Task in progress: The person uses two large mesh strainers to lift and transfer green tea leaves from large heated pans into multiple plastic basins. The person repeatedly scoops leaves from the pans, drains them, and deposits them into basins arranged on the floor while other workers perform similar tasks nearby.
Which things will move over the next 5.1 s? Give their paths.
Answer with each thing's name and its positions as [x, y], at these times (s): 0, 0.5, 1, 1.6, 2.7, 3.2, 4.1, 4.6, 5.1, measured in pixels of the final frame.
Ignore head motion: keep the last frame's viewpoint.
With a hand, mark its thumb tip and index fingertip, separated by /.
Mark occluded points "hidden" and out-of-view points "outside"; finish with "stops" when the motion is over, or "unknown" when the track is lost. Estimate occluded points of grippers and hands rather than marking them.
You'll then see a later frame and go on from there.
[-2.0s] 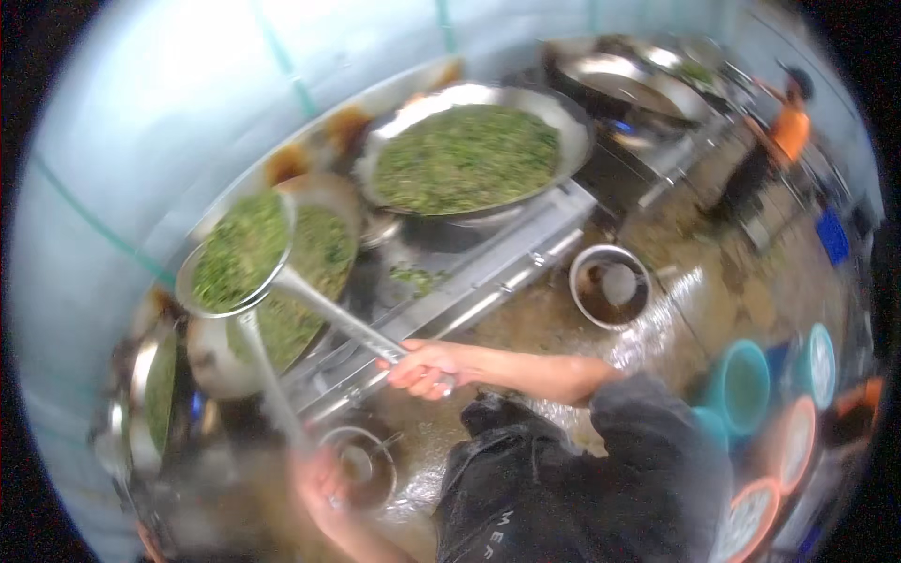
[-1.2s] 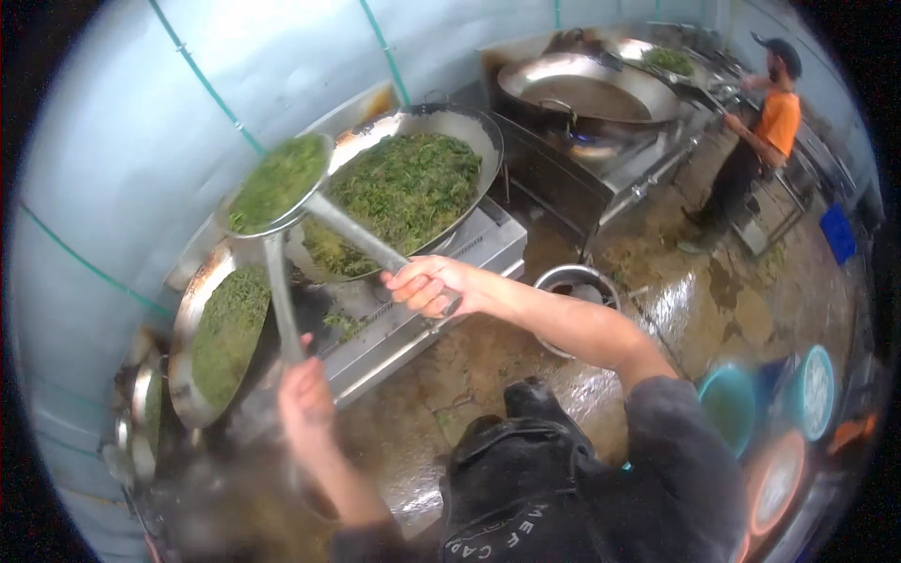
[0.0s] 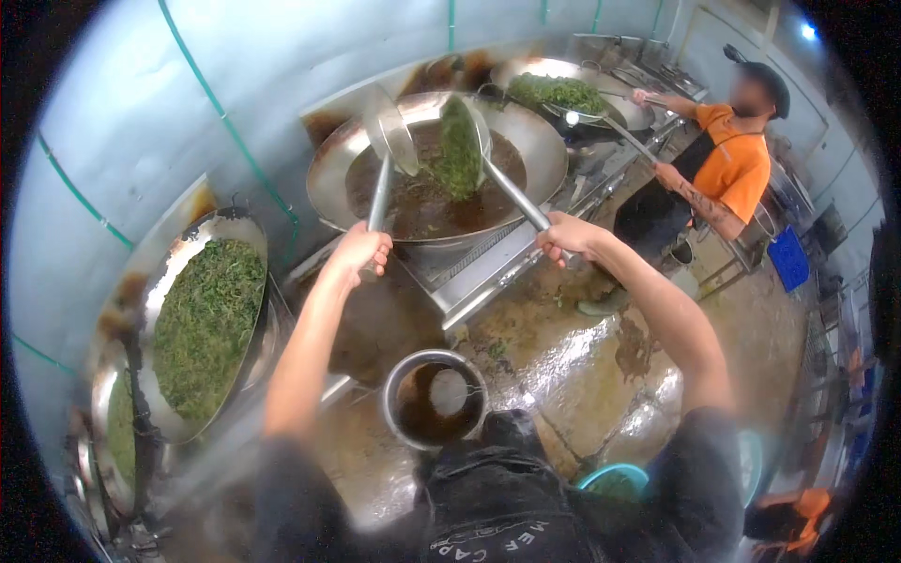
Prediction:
long-handled metal mesh strainer: [390, 141] [365, 124] [339, 113] [260, 154] [162, 418] [108, 468] [106, 506] [103, 501] [94, 499]
long-handled metal mesh strainer: [467, 144] [444, 161] [447, 149] [444, 131] [409, 156] [164, 254] [86, 400] [114, 444] [113, 467]
left hand: [390, 243]/[385, 232] [376, 256]/[368, 237] [379, 302]/[354, 287] [344, 360]/[320, 354] [268, 496]/[264, 491] [211, 540]/[206, 534] [173, 552]/[170, 549] [164, 549]/[163, 546] [155, 549]/[153, 546]
right hand: [540, 244]/[536, 237] [569, 227]/[565, 219] [572, 217]/[574, 219] [576, 244]/[574, 225] [484, 337]/[484, 325] [326, 385]/[306, 382] [116, 403]/[124, 404] [133, 446]/[142, 455] [150, 485]/[153, 481]

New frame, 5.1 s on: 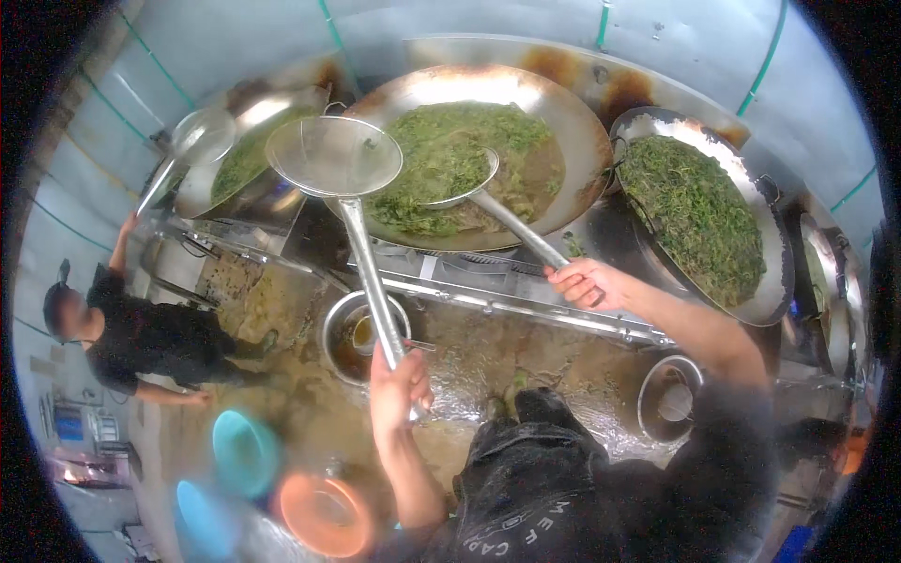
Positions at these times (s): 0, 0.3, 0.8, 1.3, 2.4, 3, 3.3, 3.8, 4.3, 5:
long-handled metal mesh strainer: [338, 165] [318, 160] [392, 170] [478, 167] [816, 239] [854, 290] [848, 308] [850, 292] stops
long-handled metal mesh strainer: [459, 177] [465, 154] [475, 123] [497, 147] [851, 276] [857, 311] [838, 332] [844, 318] [836, 322] [831, 325]
left hand: [419, 356]/[408, 342] [403, 343]/[389, 335] [391, 314]/[389, 307] [449, 340]/[448, 326] [755, 317]/[756, 307] [819, 327]/[818, 319] [814, 344]/[813, 335] [808, 354]/[806, 343] [806, 357]/[803, 345] [807, 366]/[805, 353]
right hand: [557, 276]/[555, 273] [544, 288]/[543, 280] [535, 304]/[533, 292] [565, 333]/[560, 320] [800, 369]/[801, 367] [822, 388]/[823, 386] [816, 419]/[820, 411] [817, 419]/[820, 416] [838, 389]/[839, 382] [828, 409]/[826, 402]

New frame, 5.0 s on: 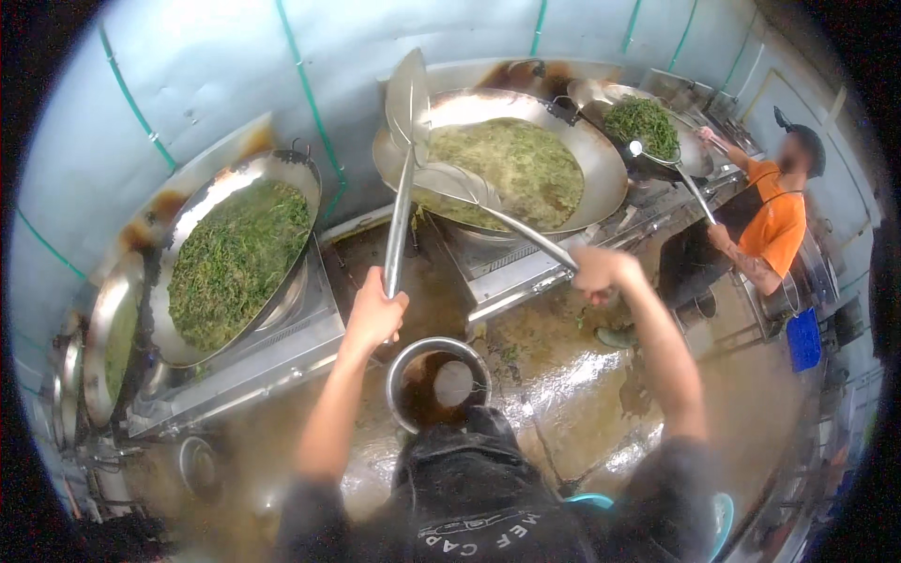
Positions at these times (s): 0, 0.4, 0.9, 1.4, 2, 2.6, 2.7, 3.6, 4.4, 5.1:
long-handled metal mesh strainer: [408, 113] [383, 91] [397, 174] [453, 169] [453, 175] [458, 175] stops
long-handled metal mesh strainer: [455, 187] [479, 165] [495, 161] [507, 180] [511, 177] stops
left hand: [402, 296]/[392, 282] [428, 299]/[414, 287] [453, 336]/[441, 328] [469, 365]/[461, 363] [457, 367]/[456, 361] [453, 366]/[451, 360] [453, 367]/[451, 361] [463, 369]/[458, 364] [466, 366]/[461, 363] [465, 361]/[461, 358]
right hand: [583, 282]/[577, 272] [561, 335]/[569, 302] [524, 351]/[528, 340] [500, 366]/[505, 364] [489, 376]/[497, 373] [495, 373]/[500, 371] stops

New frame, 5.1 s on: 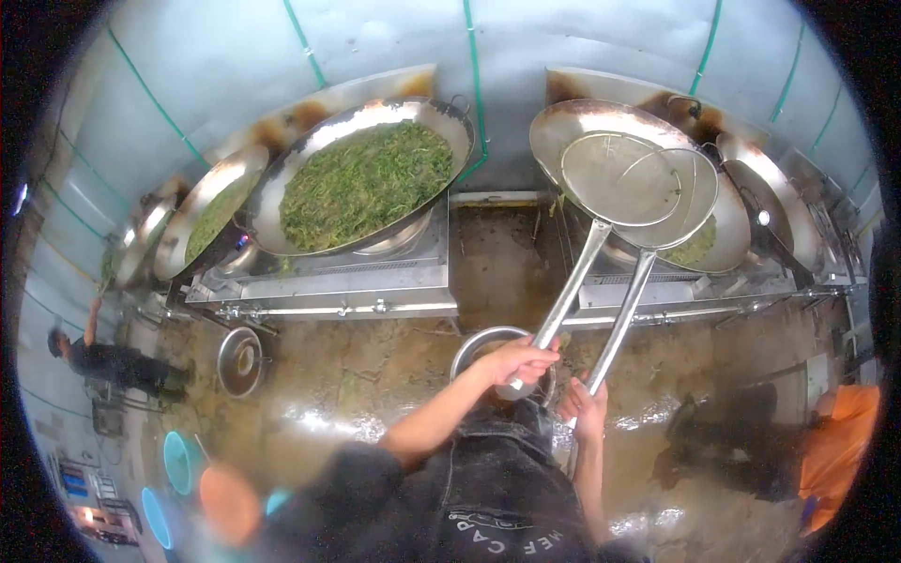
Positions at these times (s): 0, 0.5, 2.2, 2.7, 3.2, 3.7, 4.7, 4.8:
long-handled metal mesh strainer: [619, 184] [604, 84] [175, 199] [178, 190] [176, 185] [178, 191] [203, 174] [202, 185]
long-handled metal mesh strainer: [666, 204] [672, 108] [302, 163] [281, 177] [269, 187] [307, 161] [299, 181] [288, 194]
left hand: [557, 354]/[554, 351] [528, 352]/[524, 341] [223, 348]/[220, 343] [223, 329]/[221, 326] [221, 325]/[220, 321] [226, 337]/[223, 335] [238, 322]/[235, 319] [240, 331]/[237, 328]
right hand: [575, 381]/[585, 376] [587, 383]/[602, 375] [363, 147]/[400, 132] [348, 181]/[374, 164] [357, 182]/[350, 157] [386, 143]/[381, 137] [391, 124]/[361, 131] [368, 129]/[339, 140]

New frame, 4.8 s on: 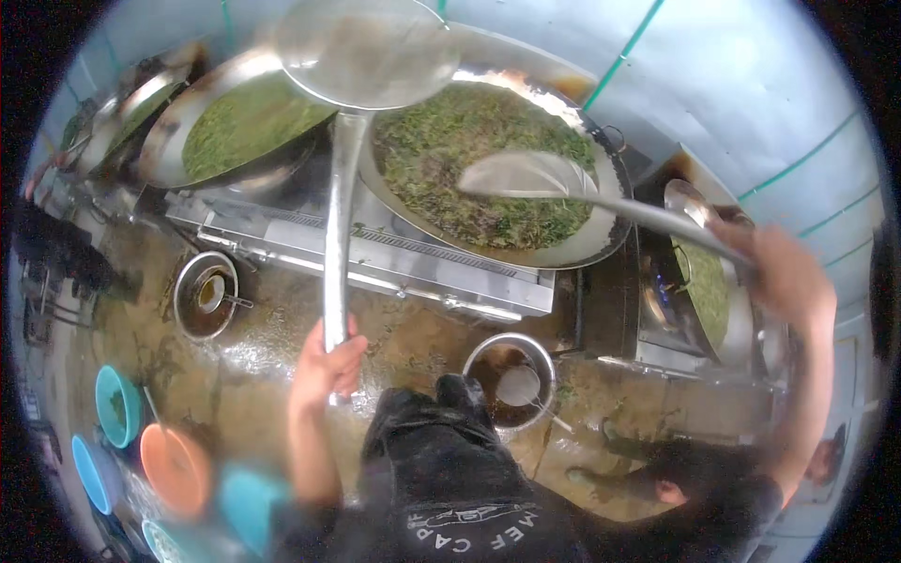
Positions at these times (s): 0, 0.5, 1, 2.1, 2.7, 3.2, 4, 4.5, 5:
long-handled metal mesh strainer: [366, 63] [360, 52] [407, 57] [409, 69] [434, 85] [475, 151] [471, 163] [504, 168] [518, 164]
long-handled metal mesh strainer: [532, 179] [545, 205] [597, 152] [550, 181] [572, 172] [574, 151] [571, 102] [611, 127] [586, 172]
left hand: [366, 340]/[353, 329] [366, 332]/[354, 322] [390, 331]/[379, 320] [402, 355]/[389, 342] [411, 337]/[396, 326] [417, 332]/[406, 320] [434, 334]/[433, 325] [448, 358]/[452, 348] [451, 355]/[465, 341]
right hand: [743, 267]/[695, 223] [764, 322]/[735, 271] [749, 315]/[750, 279] [595, 293]/[601, 303] [579, 329]/[577, 322] [569, 367]/[573, 350] [586, 338]/[593, 326] [602, 357]/[609, 351] [555, 377]/[564, 366]

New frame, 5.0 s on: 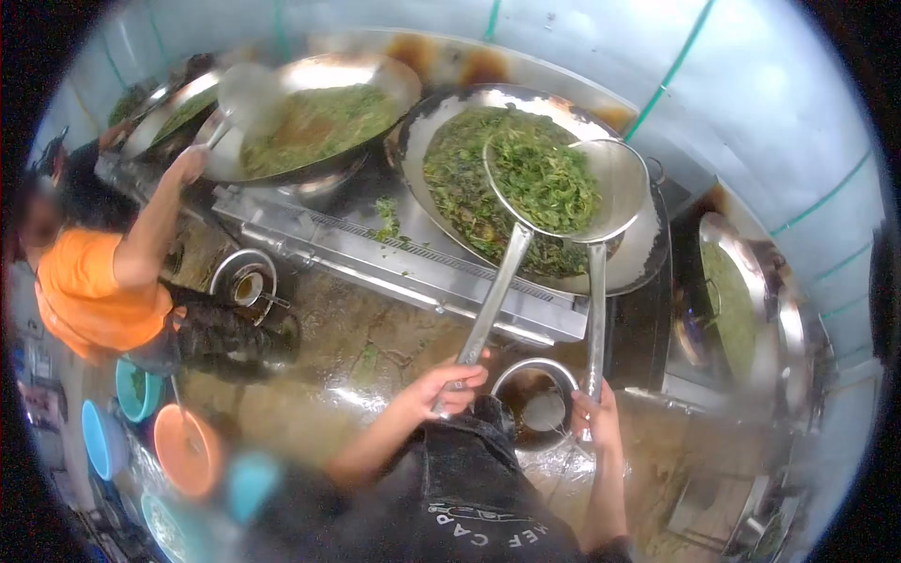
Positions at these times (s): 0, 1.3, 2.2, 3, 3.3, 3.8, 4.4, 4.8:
long-handled metal mesh strainer: [541, 187] [469, 169] [470, 175] [536, 207] [523, 229] [510, 190] [474, 191] [462, 187]
long-handled metal mesh strainer: [605, 194] [563, 221] [606, 173] [610, 174] [536, 203] [623, 121] [624, 207] [579, 174]
left hand: [474, 370]/[488, 357] [481, 385]/[475, 374] [440, 391]/[437, 379] [449, 399]/[448, 383] [444, 391]/[446, 376] [441, 394]/[444, 380] [442, 422]/[442, 404] [456, 414]/[453, 397]
right hand: [574, 394]/[582, 384] [635, 331]/[631, 343] [586, 347]/[587, 337] [601, 408]/[610, 384] [570, 415]/[585, 385] [644, 353]/[648, 339] [674, 301]/[666, 321] [610, 260]/[607, 273]

